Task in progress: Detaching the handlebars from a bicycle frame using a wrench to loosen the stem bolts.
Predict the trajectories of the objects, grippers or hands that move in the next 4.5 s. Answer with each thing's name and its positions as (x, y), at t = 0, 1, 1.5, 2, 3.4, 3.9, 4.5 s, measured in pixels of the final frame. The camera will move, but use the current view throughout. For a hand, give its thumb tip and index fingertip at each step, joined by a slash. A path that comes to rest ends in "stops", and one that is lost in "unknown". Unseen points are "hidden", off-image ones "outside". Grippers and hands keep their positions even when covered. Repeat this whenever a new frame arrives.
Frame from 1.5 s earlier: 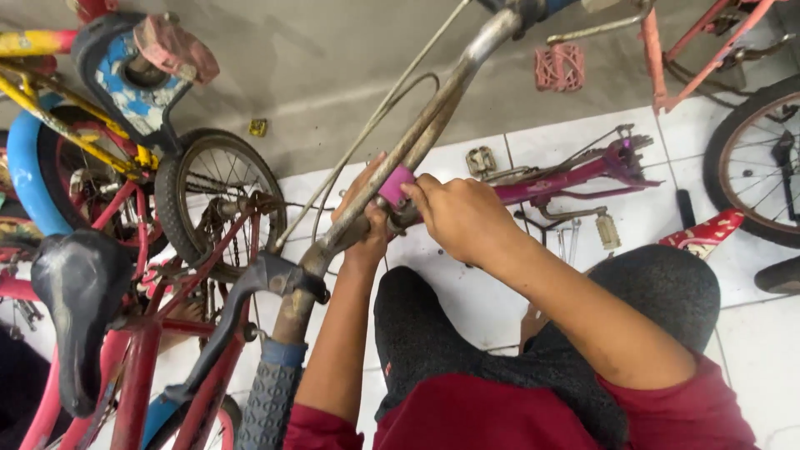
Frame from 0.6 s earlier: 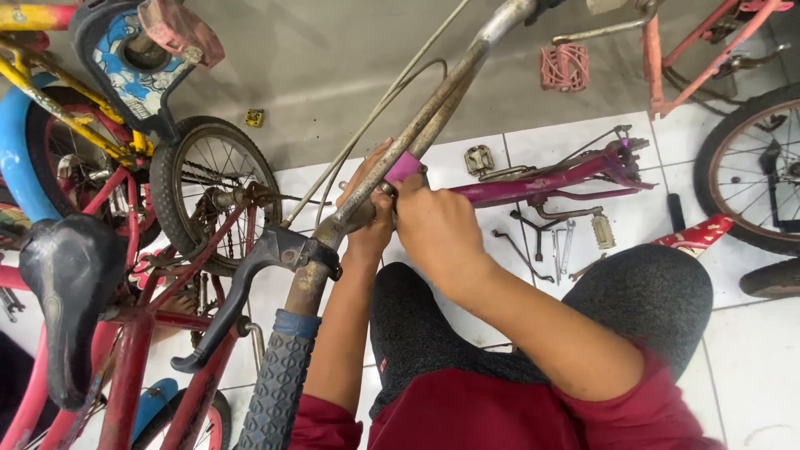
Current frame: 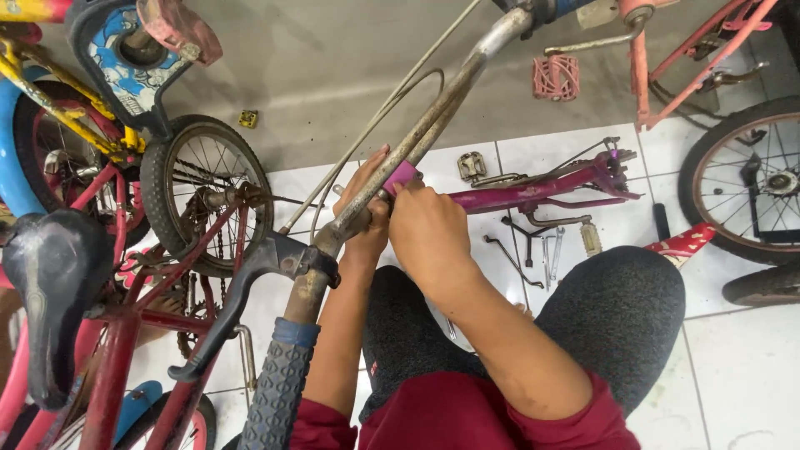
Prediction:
rusty handlebar with blue grips: (402, 150) (394, 128) (388, 141) (389, 136) (396, 141) (401, 143) (400, 149)
long silver hex key: (449, 325) (476, 103) (478, 88) hidden (455, 104) (471, 95) hidden
left hand: (385, 186)/(388, 155) (373, 180)/(379, 163) (374, 186)/(379, 167) (369, 186)/(378, 171) (372, 180)/(386, 152) stops
right hand: (398, 188)/(411, 213) (405, 180)/(410, 164) (412, 176)/(427, 173) (432, 157)/(430, 170) (402, 189)/(405, 171) (430, 148)/(429, 145) (405, 144)/(412, 147)

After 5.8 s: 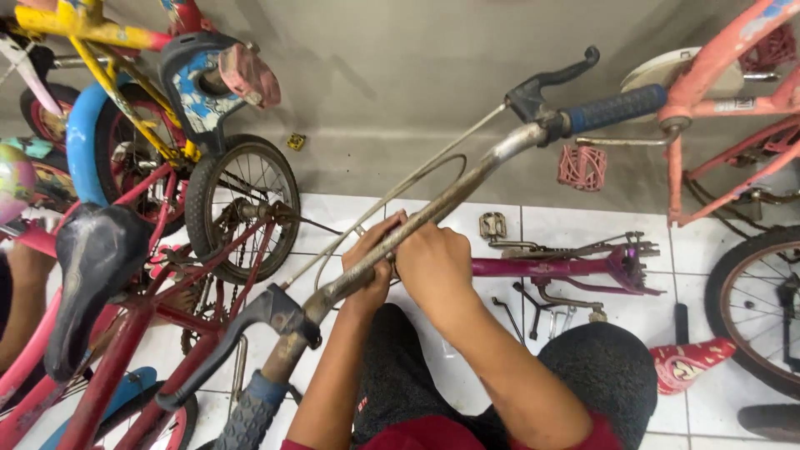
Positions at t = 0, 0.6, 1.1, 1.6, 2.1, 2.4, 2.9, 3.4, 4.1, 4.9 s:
rusty handlebar with blue grips: (412, 225) (407, 226) (405, 227) (408, 215) (413, 219) (415, 225) (407, 208) (406, 208) (408, 199) (416, 200)
long silver hex key: (444, 342) hidden hidden (416, 315) (393, 314) (375, 312) (430, 251) (487, 189) (429, 218) (425, 308)
left hand: (383, 248)/(400, 218) (385, 253)/(400, 221) (387, 245)/(400, 220) (382, 237)/(394, 214) (380, 240)/(388, 217) (383, 241)/(385, 218) (378, 235)/(390, 211) (379, 237)/(394, 210) (382, 224)/(392, 216) (390, 226)/(386, 212)
right hand: (413, 235)/(412, 246) (443, 203)/(433, 203) (434, 221)/(430, 246) (414, 221)/(405, 249) (397, 218)/(402, 236) (389, 231)/(398, 251) (427, 211)/(432, 221) (419, 206)/(415, 205) (440, 214)/(442, 229) (398, 219)/(402, 238)

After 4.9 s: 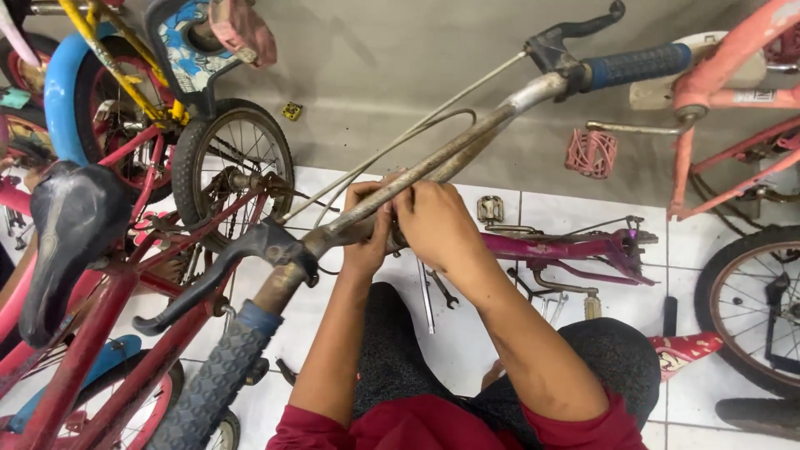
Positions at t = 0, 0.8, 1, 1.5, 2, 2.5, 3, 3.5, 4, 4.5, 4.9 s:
rusty handlebar with blue grips: (420, 170) (423, 176) (421, 175) (411, 178) (411, 179) (415, 201) (413, 171) (402, 175) (405, 166) (401, 152) (399, 153)
long silver hex key: (424, 285) (409, 293) (400, 296) (410, 296) (416, 307) (429, 328) (406, 229) (438, 206) (441, 186) (437, 181) (410, 182)
left hand: (391, 196)/(387, 183) (380, 207)/(374, 193) (383, 206)/(373, 195) (376, 212)/(366, 196) (377, 233)/(366, 195) (378, 420)/(305, 395) (290, 359)/(258, 344) (256, 360)/(222, 343) (245, 385)/(205, 369) (367, 216)/(353, 205) (350, 197)/(359, 183)
right hand: (400, 189)/(403, 211) (385, 194)/(395, 204) (374, 198)/(390, 210) (374, 204)/(390, 215) (372, 213)/(384, 220) (387, 225)/(396, 228) (406, 264)/(408, 260) (450, 219)/(468, 216) (452, 186)/(474, 185) (454, 187)/(476, 195) (416, 190)/(423, 178)

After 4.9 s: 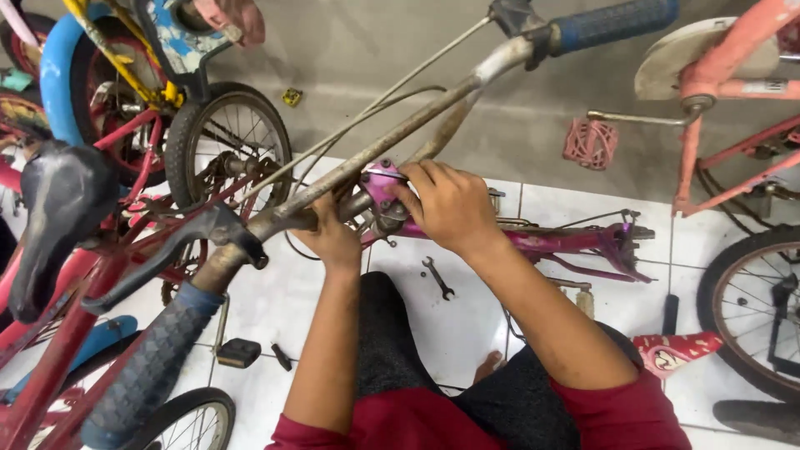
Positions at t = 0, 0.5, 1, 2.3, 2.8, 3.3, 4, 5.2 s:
rusty handlebar with blue grips: (381, 146) (384, 163) (365, 161) (393, 167) (395, 157) (401, 175) (399, 167) (391, 186)
long silver hex key: (394, 176) (384, 178) (387, 183) (484, 174) (484, 186) (447, 235) (401, 297) (365, 305)
left hand: (330, 189)/(340, 175) (338, 208)/(329, 219) (332, 203)/(338, 228) (344, 225)/(340, 227) (339, 208)/(347, 224) (345, 211)/(347, 241) (351, 213)/(366, 189) (342, 205)/(343, 239)
right hand: (399, 185)/(408, 173) (389, 167)/(414, 181) (398, 174)/(418, 191) (383, 188)/(406, 188) (386, 183)/(397, 179) (402, 178)/(408, 185) (386, 195)/(395, 197) (376, 207)/(383, 224)

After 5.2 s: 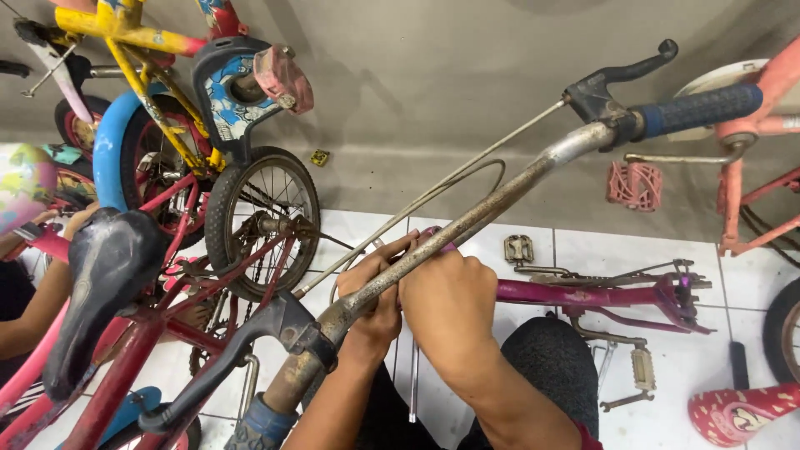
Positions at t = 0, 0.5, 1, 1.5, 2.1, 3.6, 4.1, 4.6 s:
rusty handlebar with blue grips: (444, 236) (442, 237) (439, 234) (429, 228) (418, 229) (437, 244) (435, 266) (431, 214)
long silver hex key: (415, 369) (439, 370) (425, 366) (449, 343) hidden (471, 275) (480, 275) (479, 250)
left hand: (393, 261)/(391, 297) (394, 259)/(394, 293) (368, 256)/(379, 294) (364, 250)/(378, 287) (344, 254)/(367, 284) (386, 291)/(411, 248) (397, 299)/(420, 261) (393, 268)/(402, 262)
right hand: (420, 257)/(427, 275) (425, 262)/(439, 279) (412, 251)/(416, 251) (414, 254)/(419, 250) (408, 258)/(401, 237) (481, 286)/(502, 284) (485, 273)/(509, 270) (497, 248)/(516, 263)

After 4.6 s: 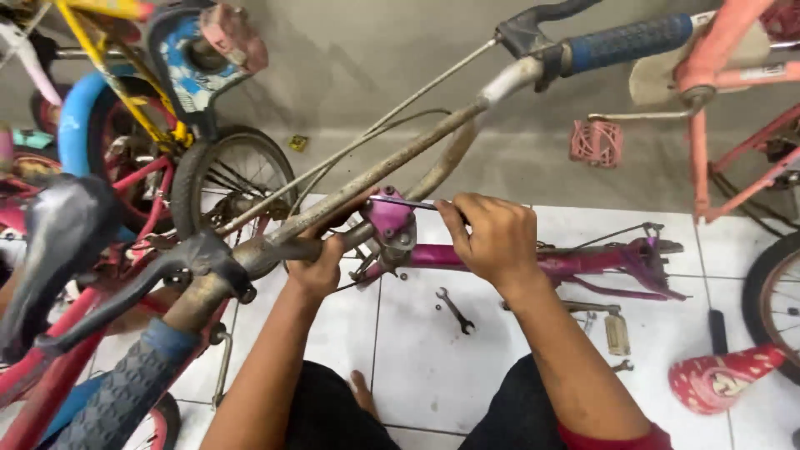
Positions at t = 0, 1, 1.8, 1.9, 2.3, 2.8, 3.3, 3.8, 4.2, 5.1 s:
rusty handlebar with blue grips: (372, 175) (368, 202) (372, 200) (371, 208) (386, 170) (377, 171) (369, 174) (369, 209) (379, 186) (365, 211)
long silver hex key: (419, 205) (386, 214) (516, 204) (489, 204) (385, 205) (378, 198) (364, 211) (349, 226) (364, 302) (362, 208)
left hand: (339, 230)/(347, 224) (333, 256)/(325, 233) (339, 257)/(355, 212) (334, 252)/(360, 215) (342, 210)/(351, 218) (342, 238)/(365, 205) (324, 207)/(348, 166) (323, 202)/(346, 191) (317, 204)/(339, 171) (299, 223)/(343, 185)
right hand: (434, 201)/(457, 216) (389, 214)/(404, 207) (406, 196)/(408, 195) (391, 209)/(395, 204) (390, 219)/(385, 199) (382, 213)/(382, 185) (368, 223)/(367, 184) (322, 213)/(332, 198) (344, 193)/(326, 184) (364, 217)/(354, 200)

